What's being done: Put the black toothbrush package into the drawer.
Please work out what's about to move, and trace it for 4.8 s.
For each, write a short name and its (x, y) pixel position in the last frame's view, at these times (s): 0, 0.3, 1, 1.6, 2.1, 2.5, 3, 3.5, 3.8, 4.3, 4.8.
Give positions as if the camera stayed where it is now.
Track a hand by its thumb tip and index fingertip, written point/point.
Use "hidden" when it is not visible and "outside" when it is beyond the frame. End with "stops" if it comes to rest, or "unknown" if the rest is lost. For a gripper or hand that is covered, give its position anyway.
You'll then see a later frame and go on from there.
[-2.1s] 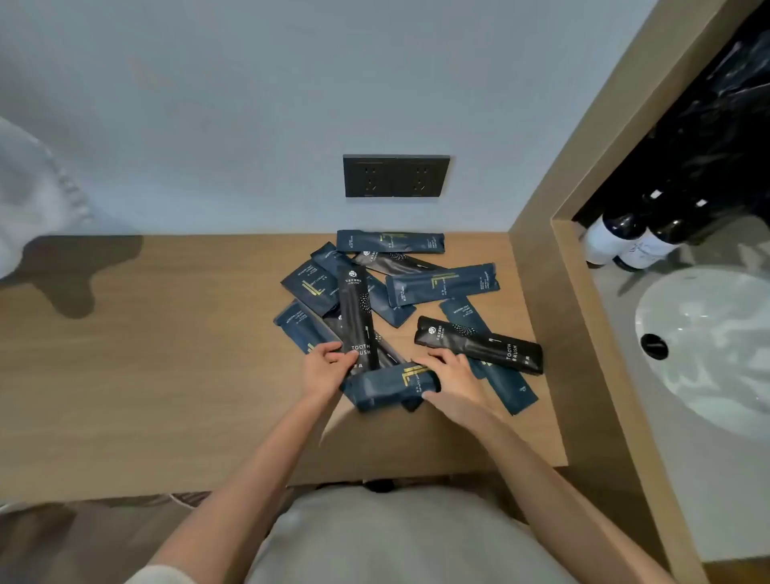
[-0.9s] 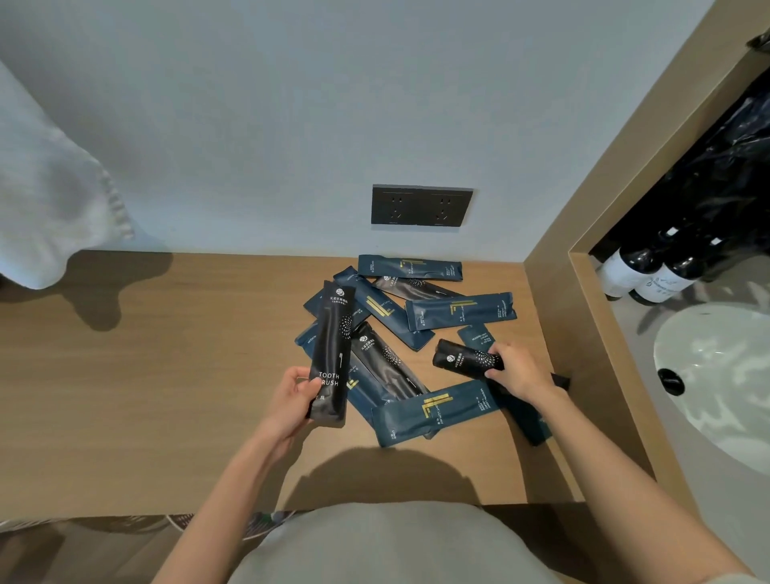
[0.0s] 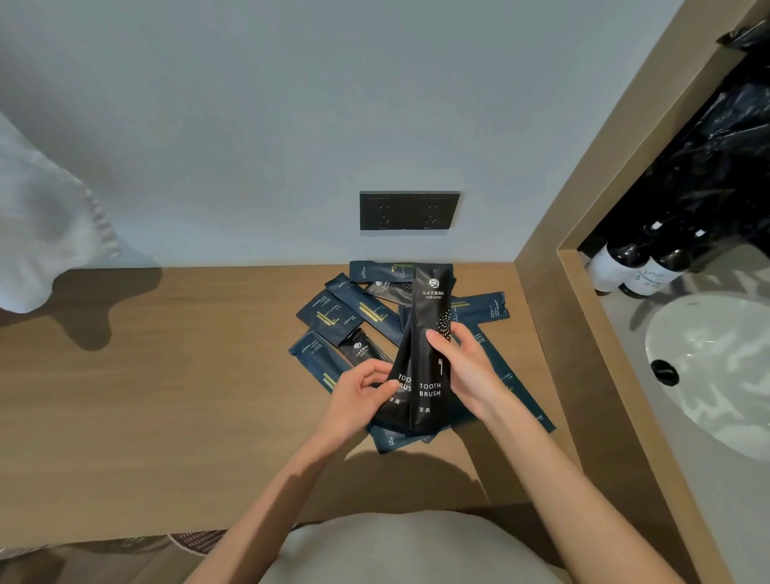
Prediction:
black toothbrush package: (401, 373) (458, 379) (484, 384) (499, 381) (482, 504) outside outside outside outside outside outside
black toothbrush package: (431, 349) (485, 358) (507, 368) (537, 356) (527, 493) outside outside outside outside outside outside
black toothbrush package: (365, 352) (388, 375) (387, 362) (400, 312) (435, 474) outside outside outside outside outside outside
left hand: (396, 379)/(403, 375) (381, 362)/(379, 341) (383, 361)/(392, 338) (402, 336)/(394, 321) (442, 512)/(451, 464) outside outside outside outside outside outside
right hand: (425, 334)/(425, 329) (479, 342)/(484, 340) (503, 351)/(505, 348) (534, 339)/(539, 335) (523, 478)/(523, 459) outside outside outside outside outside outside

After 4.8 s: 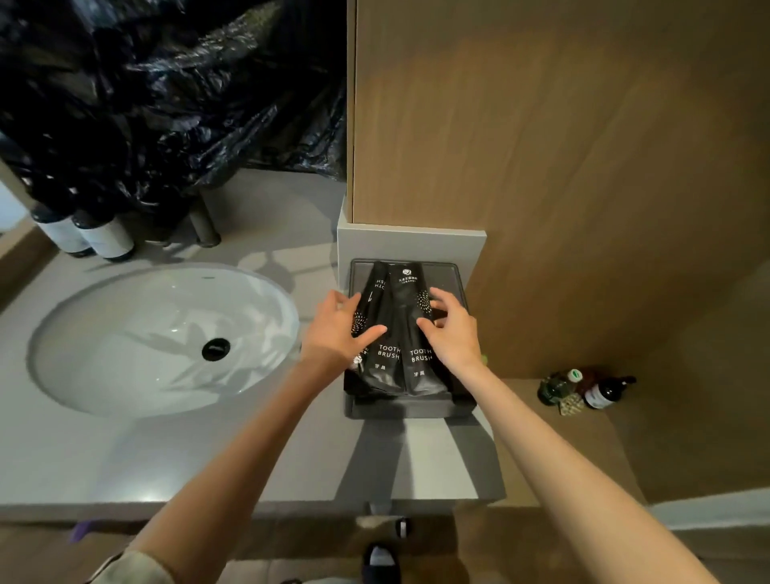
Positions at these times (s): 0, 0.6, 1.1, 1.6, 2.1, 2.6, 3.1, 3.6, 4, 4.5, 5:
black toothbrush package: (416, 328) (421, 326) (421, 326) (421, 326) (421, 326) (421, 326) (421, 326) (424, 320) (438, 327) (465, 326) (498, 363)
dark gray box drawer: (409, 406) (409, 406) (399, 409) (413, 440) (420, 472) (421, 507) stops
left hand: (382, 323)/(361, 292) (360, 421)/(359, 441) (348, 391)/(378, 411) (360, 447)/(361, 447) (361, 507)/(365, 519) (362, 583)/outside (313, 466)/(311, 456) (366, 345)/(347, 325) (367, 345)/(344, 325) (407, 344)/(351, 324) (397, 343)/(358, 328)
right hand: (418, 320)/(429, 290) (439, 402)/(434, 369) (432, 396)/(426, 366) (433, 396)/(424, 363) (432, 399)/(423, 362) (433, 400)/(423, 364) (436, 374)/(433, 340) (405, 344)/(422, 305) (423, 353)/(449, 289) (459, 354)/(481, 305) (496, 404)/(513, 342)

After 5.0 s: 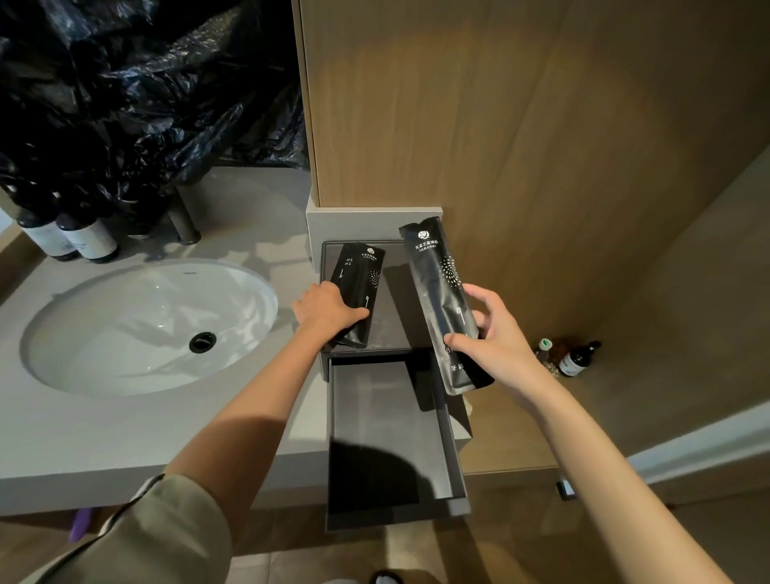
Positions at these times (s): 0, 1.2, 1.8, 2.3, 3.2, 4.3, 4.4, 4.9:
black toothbrush package: (362, 295) (273, 398) (272, 406) (284, 415) (383, 450) (378, 428) stops
black toothbrush package: (445, 305) (393, 449) (349, 446) (345, 450) (340, 459) stops
left hand: (366, 309)/(331, 299) (284, 423)/(267, 411) (281, 429)/(266, 417) (291, 434)/(279, 423) (374, 457)/(371, 472) (340, 427)/(328, 396) (341, 427)/(328, 396) (318, 346)/(301, 332)
right hand: (446, 341)/(459, 288) (401, 442)/(396, 408) (359, 434)/(368, 389) (353, 480)/(360, 390) (391, 436)/(395, 404) (375, 464)/(376, 395) (374, 468)/(374, 396) (381, 433)/(375, 384)

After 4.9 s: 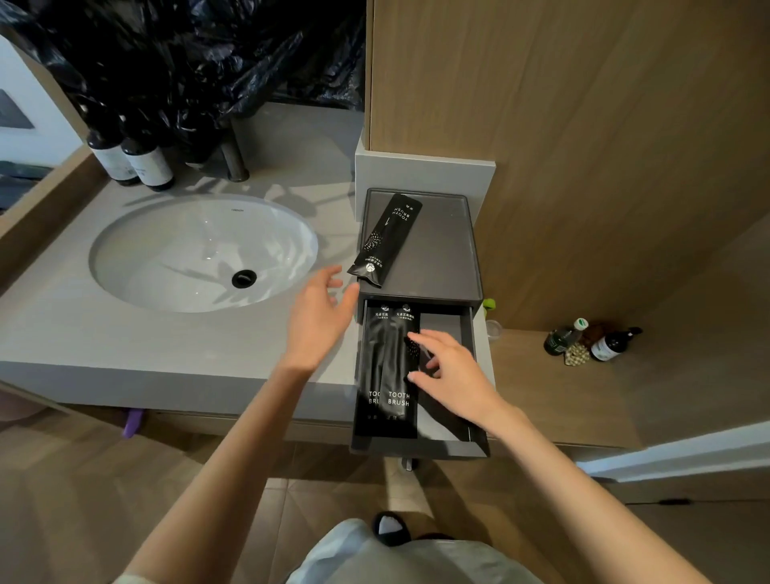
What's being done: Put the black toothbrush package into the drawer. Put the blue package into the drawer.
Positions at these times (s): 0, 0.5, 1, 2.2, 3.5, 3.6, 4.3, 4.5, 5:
black toothbrush package: (385, 240) (387, 237) (380, 245) (450, 379) (424, 368) (423, 369) (421, 375) stops
left hand: (357, 283)/(342, 269) (371, 263)/(348, 268) (323, 237)/(326, 238) (380, 411)/(406, 341) (394, 422)/(396, 330) (396, 423)/(396, 332) (388, 367)/(387, 331) (294, 345)/(296, 316) outside
right hand: (409, 373)/(407, 329) (439, 305)/(439, 269) (445, 298)/(445, 257) (467, 370)/(459, 343) (414, 378)/(410, 328) (416, 378)/(409, 328) (416, 355)/(407, 323) (367, 341)/(355, 313) (20, 412)/outside

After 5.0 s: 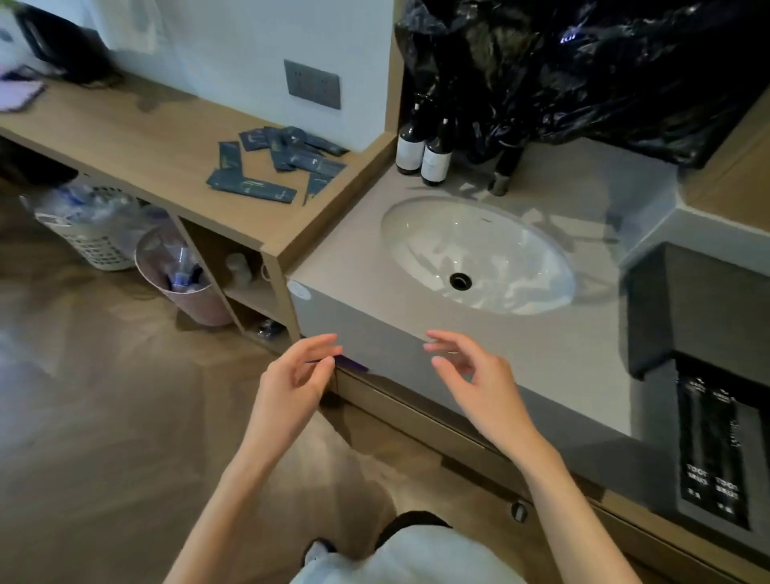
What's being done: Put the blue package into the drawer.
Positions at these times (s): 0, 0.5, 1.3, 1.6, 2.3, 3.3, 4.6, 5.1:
black toothbrush package: hidden (299, 142) (299, 142) (299, 142) (308, 156) (296, 122) (197, 166) (196, 245)
blue package with gold logo: (251, 187) (251, 187) (251, 187) (251, 187) (251, 187) (254, 193) (168, 127) (190, 204)
blue package with gold logo: (230, 160) (230, 160) (230, 160) (230, 160) (225, 163) (264, 185) (178, 127) (191, 213)
left hand: (333, 360)/(340, 335) (204, 243)/(213, 228) (202, 145)/(202, 141) (209, 153)/(229, 142) (222, 161)/(239, 156) (244, 191)/(252, 190) (169, 134)/(179, 128) (195, 216)/(189, 214)
right hand: (435, 359)/(423, 336) (264, 248)/(255, 230) (257, 139)/(263, 135) (282, 137)/(291, 135) (298, 159)/(311, 158) (293, 122)/(299, 117) (190, 162)/(206, 154) (186, 241)/(200, 235)

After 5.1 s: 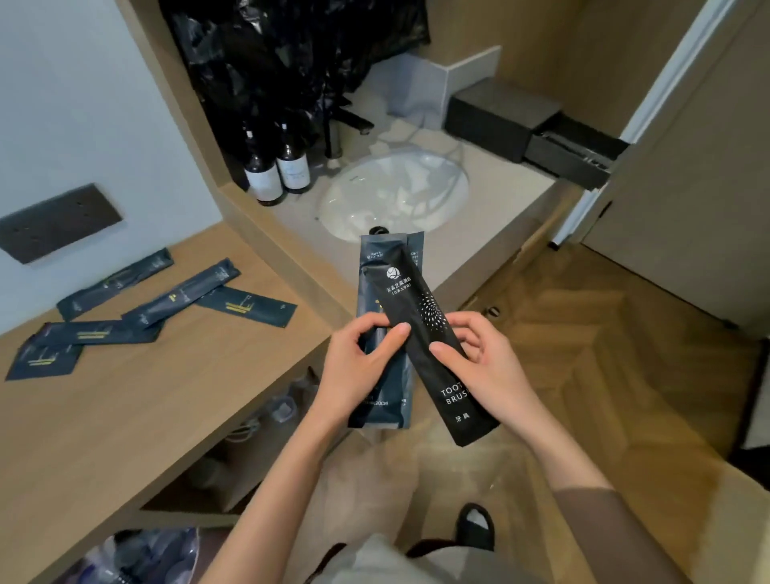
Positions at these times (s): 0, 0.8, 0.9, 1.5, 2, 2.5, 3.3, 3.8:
black toothbrush package: (432, 343) (659, 197) (652, 178) (614, 132) (587, 138) (583, 140) (573, 147) (604, 132)
blue package with gold logo: (384, 332) (615, 193) (614, 175) (563, 123) (569, 128) (580, 133) (591, 134) (591, 133)
blue package with gold logo: (411, 325) (640, 187) (640, 169) (580, 117) (582, 118) (591, 124) (604, 125) (603, 124)
left hand: (408, 327)/(409, 329) (642, 178)/(632, 194) (637, 160)/(634, 173) (573, 119)/(582, 114) (574, 123)/(583, 114) (583, 129)/(591, 119) (597, 128)/(603, 119) (598, 129)/(595, 122)
right hand: (432, 348)/(436, 327) (654, 220)/(667, 171) (655, 196)/(664, 154) (619, 138)/(614, 122) (587, 145)/(574, 129) (588, 155)/(572, 135) (571, 152)/(555, 134) (594, 119)/(579, 117)

